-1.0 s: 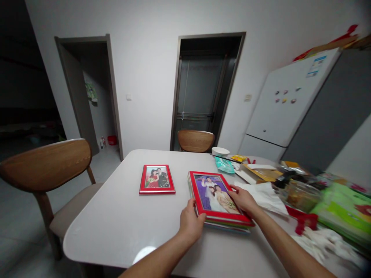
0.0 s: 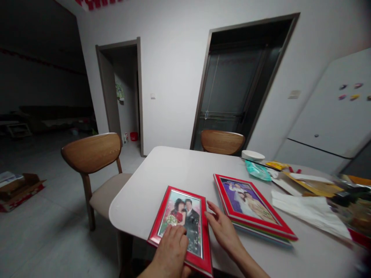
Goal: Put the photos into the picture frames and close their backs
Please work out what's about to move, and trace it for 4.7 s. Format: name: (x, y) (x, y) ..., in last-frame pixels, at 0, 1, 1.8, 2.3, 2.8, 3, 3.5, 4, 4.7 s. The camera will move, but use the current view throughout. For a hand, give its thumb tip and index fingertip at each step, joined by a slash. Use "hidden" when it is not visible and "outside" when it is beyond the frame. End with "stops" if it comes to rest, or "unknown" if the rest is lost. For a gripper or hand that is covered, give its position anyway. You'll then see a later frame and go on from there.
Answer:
red picture frame: (183, 225) (182, 216) (185, 220) (184, 219) (185, 220) (186, 222) (188, 223) (187, 222) (191, 233)
brown backing board with stand: hidden hidden (179, 216) (179, 216) (181, 219) (183, 221) (184, 222) (183, 215) (170, 204)
left hand: (190, 272)/(191, 243) (165, 239)/(158, 215) (175, 256)/(173, 240) (176, 256)/(172, 242) (177, 256)/(172, 241) (176, 257)/(172, 240) (177, 259)/(174, 239) (175, 248)/(174, 221) (157, 203)/(153, 195)
right hand: (206, 210)/(205, 200) (186, 227)/(183, 214) (175, 221)/(171, 218) (173, 200)/(172, 200) (180, 200)/(176, 194) (188, 204)/(183, 198) (196, 214)/(192, 211) (193, 224)/(188, 212) (192, 211)/(191, 201)

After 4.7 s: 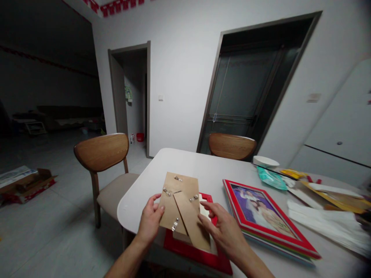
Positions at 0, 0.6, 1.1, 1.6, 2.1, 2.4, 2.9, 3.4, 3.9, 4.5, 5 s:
red picture frame: (200, 239) (201, 226) (200, 223) (197, 225) (198, 227) (198, 229) (198, 229) (197, 230) (195, 229) stops
brown backing board with stand: (183, 207) (149, 215) (144, 212) stops
photo of couple in red dress and dark suit: hidden hidden (189, 218) (167, 207) (172, 215) (173, 213) (190, 220) (198, 230) (194, 229) (192, 229) (189, 224)
white backing paper: (205, 210) (205, 210) (185, 211) hidden hidden hidden (192, 210) (195, 219) (191, 220) stops
left hand: (165, 205)/(161, 196) (140, 214)/(140, 201) (209, 248)/(201, 214) (157, 211)/(153, 195) (157, 220)/(151, 210) (162, 216)/(156, 205) (202, 242)/(212, 227) (179, 242)/(171, 216) (181, 250)/(178, 229) (185, 254)/(176, 218) (189, 256)/(180, 221)
right hand: (202, 216)/(200, 205) (221, 225)/(219, 208) (211, 212)/(213, 196) (217, 220)/(219, 205) (217, 230)/(214, 218) (196, 226)/(192, 216) (203, 207)/(196, 204) (213, 231)/(200, 213) (209, 224)/(198, 212) (208, 225)/(206, 225) (197, 228)/(196, 226)

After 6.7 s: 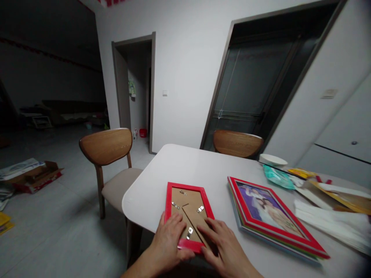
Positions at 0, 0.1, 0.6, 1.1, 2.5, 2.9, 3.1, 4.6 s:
red frame with purple wedding photo: (270, 211) (270, 211) (270, 211) (270, 211) (270, 211) (270, 211) (270, 211) (285, 220)
red picture frame: (190, 217) (190, 217) (193, 218) (195, 217) (194, 217) (201, 219) (214, 214) outside
brown backing board with stand: (190, 215) (189, 216) (192, 217) (193, 215) (192, 217) (193, 216) (199, 212) hidden
green picture frame: (276, 240) (276, 240) (276, 240) (276, 240) (276, 240) (276, 240) (276, 240) (297, 236)
left hand: (192, 259)/(188, 228) (192, 263)/(187, 232) (192, 259)/(187, 235) (193, 257)/(188, 233) (191, 258)/(187, 225) (184, 252)/(188, 229) (185, 238)/(191, 225) (272, 226)/(253, 201)
right hand: (203, 245)/(197, 227) (202, 233)/(196, 218) (203, 214)/(201, 215) (207, 220)/(200, 215) (188, 190)/(189, 192) (189, 187)/(190, 190) (210, 187)/(207, 187) (314, 222)/(302, 214)

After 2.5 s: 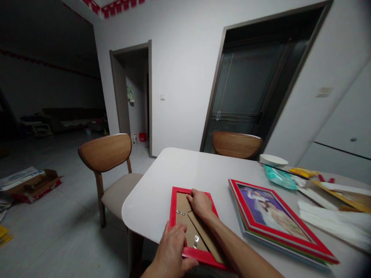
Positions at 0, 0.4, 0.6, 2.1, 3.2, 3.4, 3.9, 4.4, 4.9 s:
red frame with purple wedding photo: (275, 213) (275, 213) (275, 213) (342, 234) (222, 187) (214, 178) stops
red picture frame: (195, 225) (210, 229) (233, 223) outside (220, 173) (217, 176) stops
brown backing board with stand: (194, 223) (194, 223) (200, 218) hidden hidden hidden hidden hidden hidden
photo of couple in red dress and dark suit: hidden hidden hidden outside (225, 171) (221, 174) stops
green picture frame: (281, 245) (281, 245) (281, 245) (299, 240) (209, 194) stops
left hand: (195, 268)/(189, 232) (187, 262)/(191, 237) (188, 246)/(193, 233) (277, 230)/(256, 205) (187, 203)/(187, 186) (187, 212)/(190, 200) (188, 208)/(191, 200) (231, 183)/(215, 151) (224, 184)/(214, 167)
right hand: (189, 195)/(190, 197) (190, 192)/(192, 195) (211, 191)/(208, 192) (320, 225)/(307, 217) (234, 192)/(227, 188) (233, 201)/(229, 196) (217, 210)/(211, 200) (223, 175)/(228, 149) (216, 177)/(209, 168)

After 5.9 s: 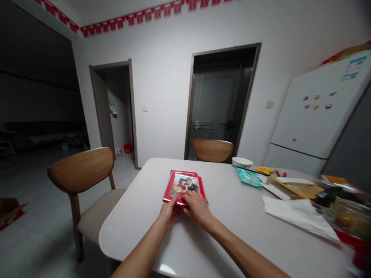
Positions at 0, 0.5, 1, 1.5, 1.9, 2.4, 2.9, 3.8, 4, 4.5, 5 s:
red picture frame: (184, 188) (204, 227) (197, 256) (196, 253) (195, 252) (195, 252) (195, 252) (193, 250) stops
brown backing board with stand: hidden (200, 227) (195, 255) (194, 252) (193, 252) (193, 252) (193, 252) stops
left hand: (178, 195)/(181, 201) (206, 266)/(206, 233) outside outside/(217, 276) (178, 251)/(176, 226) (173, 252)/(175, 227) (169, 251)/(172, 227) stops
right hand: (186, 208)/(183, 202) (219, 211)/(207, 202) (214, 241)/(206, 227) (215, 244)/(208, 230) (213, 243)/(203, 230) (210, 237)/(203, 234) (188, 219)/(187, 220) (174, 235)/(172, 232) (174, 231)/(173, 232) (202, 267)/(193, 262) (195, 270)/(191, 268)

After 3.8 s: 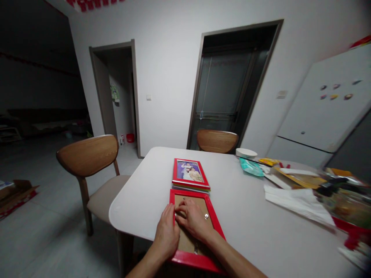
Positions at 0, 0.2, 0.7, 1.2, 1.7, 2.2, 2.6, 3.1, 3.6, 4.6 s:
red picture frame: (196, 227) (196, 228) (195, 227) (195, 227) (196, 227) (201, 241) (199, 229) (201, 228) (205, 222) (207, 231)
brown backing board with stand: (195, 225) (195, 227) (193, 225) (197, 226) (198, 225) (189, 217) (152, 215) (145, 214) stops
photo of couple in red dress and dark suit: hidden hidden hidden hidden hidden hidden hidden hidden (201, 215) (176, 221)
white backing paper: hidden hidden hidden hidden hidden (208, 204) (208, 204) (200, 225) (199, 212) (157, 214)
left hand: (174, 226)/(175, 206) (174, 228)/(176, 206) (174, 226)/(176, 205) (174, 226)/(177, 205) (175, 224)/(176, 205) (172, 204)/(172, 209) (142, 199)/(140, 203) (182, 239)/(182, 216) (219, 259)/(202, 217) (163, 229)/(162, 217)
right hand: (178, 215)/(176, 212) (177, 211)/(177, 212) (203, 241)/(196, 236) (197, 243)/(193, 242) (199, 234)/(193, 217) (195, 224)/(190, 210) (215, 224)/(213, 210) (218, 221)/(220, 204) (216, 208)/(220, 196) (224, 221)/(223, 212)

